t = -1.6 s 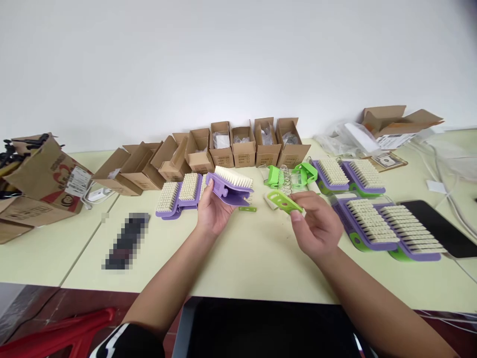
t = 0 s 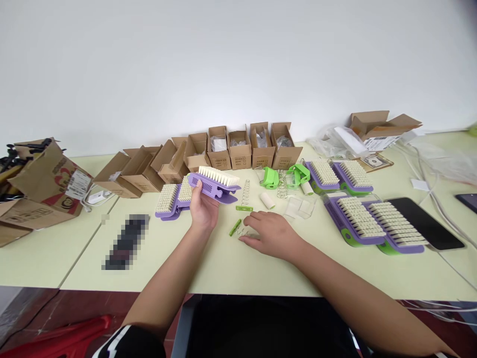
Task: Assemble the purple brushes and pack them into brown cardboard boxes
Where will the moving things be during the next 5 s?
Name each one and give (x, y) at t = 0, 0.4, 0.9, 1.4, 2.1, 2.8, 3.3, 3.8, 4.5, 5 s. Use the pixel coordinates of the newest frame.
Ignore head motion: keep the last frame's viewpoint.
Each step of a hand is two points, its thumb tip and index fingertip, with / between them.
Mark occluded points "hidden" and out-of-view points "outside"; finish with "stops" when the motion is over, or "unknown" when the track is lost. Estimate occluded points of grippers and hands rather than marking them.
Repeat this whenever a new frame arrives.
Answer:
purple brush with cream bristles: (214, 184) (210, 182) (221, 188) (219, 186) (266, 237) (267, 233) stops
metal spring with green plate: (239, 230) (241, 219) (247, 205) (251, 199) (298, 165) (245, 196) (237, 192) (235, 195) (228, 194) (229, 193)
green plastic end cap: (301, 173) (301, 173) (301, 173) (301, 173) (301, 173) (301, 173) (302, 170) (299, 173) (307, 156) (278, 183)
left hand: (201, 181)/(206, 176) (195, 179)/(201, 172) (208, 182)/(209, 177) (207, 183)/(203, 177) (258, 252)/(245, 229) (252, 191)/(254, 183) (227, 183)/(234, 185) (226, 184)/(231, 184) (232, 191)/(229, 183) (233, 190)/(229, 182)
right hand: (243, 239)/(247, 230) (254, 230)/(255, 227) (257, 216)/(256, 214) (263, 207)/(262, 207) (303, 179)/(298, 178) (256, 205)/(253, 200) (301, 176)/(312, 162) (296, 177)/(306, 174) (312, 162)/(308, 168) (284, 176)/(274, 177)

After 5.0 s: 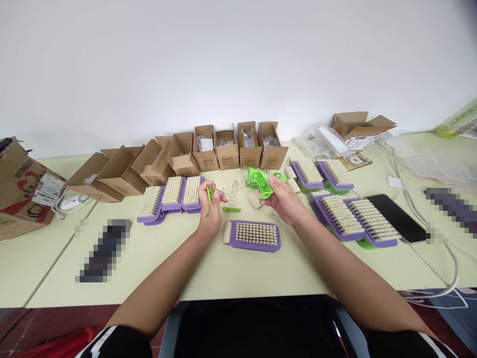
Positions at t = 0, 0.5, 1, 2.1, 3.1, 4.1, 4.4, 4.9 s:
metal spring with green plate: (213, 196) (216, 195) (220, 198) (227, 199) (226, 203) (228, 205) (228, 204) (299, 223)
green plastic end cap: (263, 185) (263, 187) (262, 189) (257, 193) (255, 192) (255, 199) (261, 200) (343, 230)
left hand: (217, 193)/(214, 185) (218, 195)/(216, 186) (222, 196)/(221, 187) (228, 199)/(227, 187) (230, 201)/(229, 189) (232, 205)/(229, 191) (234, 206)/(226, 186) (258, 261)/(261, 215)
right hand: (269, 177)/(260, 179) (266, 180)/(257, 179) (265, 181)/(257, 179) (257, 189)/(252, 183) (251, 204)/(249, 183) (245, 208)/(241, 196) (251, 207)/(247, 199) (329, 240)/(323, 229)

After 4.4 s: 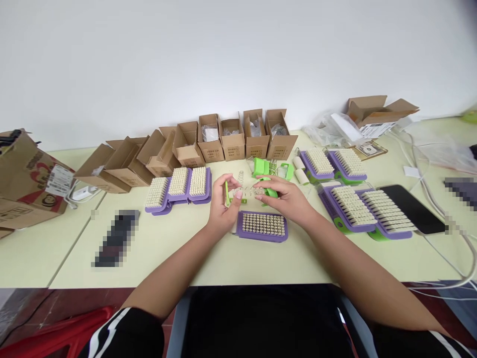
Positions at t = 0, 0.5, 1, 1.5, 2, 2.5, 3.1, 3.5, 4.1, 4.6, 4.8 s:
purple brush with cream bristles: (262, 226) (263, 226) (264, 221) (266, 223) (270, 220) (264, 211) stops
metal spring with green plate: (236, 193) (308, 213) (311, 232) (305, 232) (303, 217) (299, 212) (294, 205) hidden hidden hidden hidden
green plastic end cap: (269, 189) (355, 219) (355, 239) (347, 235) (320, 217) (299, 207) (305, 207) (299, 210) (296, 210) stops
left hand: (241, 195)/(233, 175) (266, 249)/(268, 205) (263, 238)/(270, 209) (264, 240)/(272, 210) (269, 240)/(271, 210) (267, 232)/(263, 202) (262, 225)/(266, 198) (259, 222)/(268, 198) (263, 224)/(270, 200) stops
right hand: (258, 196)/(254, 188) (340, 229)/(333, 219) (344, 247)/(334, 235) (334, 241)/(324, 230) (306, 225)/(299, 216) (291, 207)/(281, 199) (307, 205)/(298, 194) (299, 210)/(292, 195) (296, 209)/(289, 195) stops

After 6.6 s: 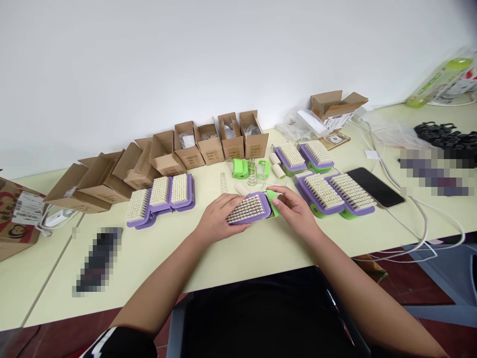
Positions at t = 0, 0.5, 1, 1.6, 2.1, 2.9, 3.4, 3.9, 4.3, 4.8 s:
metal spring with green plate: hidden hidden (246, 205) (244, 201) (255, 203) hidden hidden hidden hidden hidden
green plastic end cap: (273, 203) (281, 198) (271, 192) (254, 181) (259, 201) (263, 206) (266, 199) (263, 198) stops
left hand: (249, 224)/(248, 199) (247, 223)/(244, 196) (246, 224)/(235, 189) (244, 226)/(235, 188) (247, 230)/(242, 192) (252, 237)/(249, 197) (252, 236)/(248, 196) (250, 234)/(246, 196) stops
right hand: (273, 200)/(268, 190) (284, 192)/(277, 184) unknown

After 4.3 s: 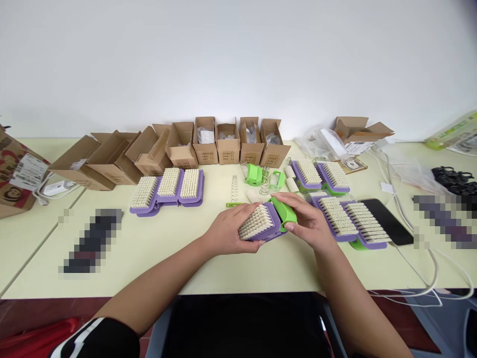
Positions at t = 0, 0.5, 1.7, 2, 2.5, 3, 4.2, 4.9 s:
purple brush with cream bristles: (259, 224) (260, 224) (264, 227) (263, 228) (260, 222) (261, 225) (234, 225) (216, 225)
metal spring with green plate: hidden hidden hidden (271, 224) (266, 216) (261, 220) hidden (268, 229)
green plastic end cap: (284, 213) (283, 210) (289, 213) (302, 199) (290, 206) (286, 206) (285, 227) (282, 234)
left hand: (261, 246)/(262, 205) (260, 246)/(262, 205) (263, 248)/(265, 208) (258, 246)/(259, 201) (261, 247)/(256, 201) (271, 243)/(267, 210) (259, 236)/(260, 232) (264, 233)/(264, 233)
right hand: (284, 226)/(277, 199) (286, 219)/(275, 195) (291, 224)/(284, 201) (315, 208)/(304, 189) (300, 214)/(289, 195) (299, 213)/(285, 196) (283, 245)/(288, 230) (281, 251)/(282, 230)

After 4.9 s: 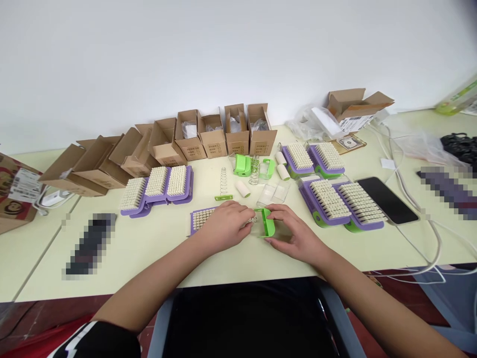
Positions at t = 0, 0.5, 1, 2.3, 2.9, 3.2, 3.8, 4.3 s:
purple brush with cream bristles: (212, 220) (212, 220) (212, 220) (218, 227) (217, 227) (219, 224) stops
green plastic end cap: (268, 223) (255, 220) (248, 219) (242, 217) (244, 223) (245, 223) (238, 228) (242, 222)
left hand: (250, 224)/(251, 223) (246, 224)/(246, 226) (240, 224)/(242, 220) (211, 241)/(212, 215) stops
right hand: (268, 240)/(266, 219) (257, 238)/(252, 216) (249, 235)/(244, 212) (243, 232)/(236, 210) (245, 235)/(236, 213) (247, 236)/(237, 213) (246, 236)/(236, 216) (243, 237)/(238, 204)

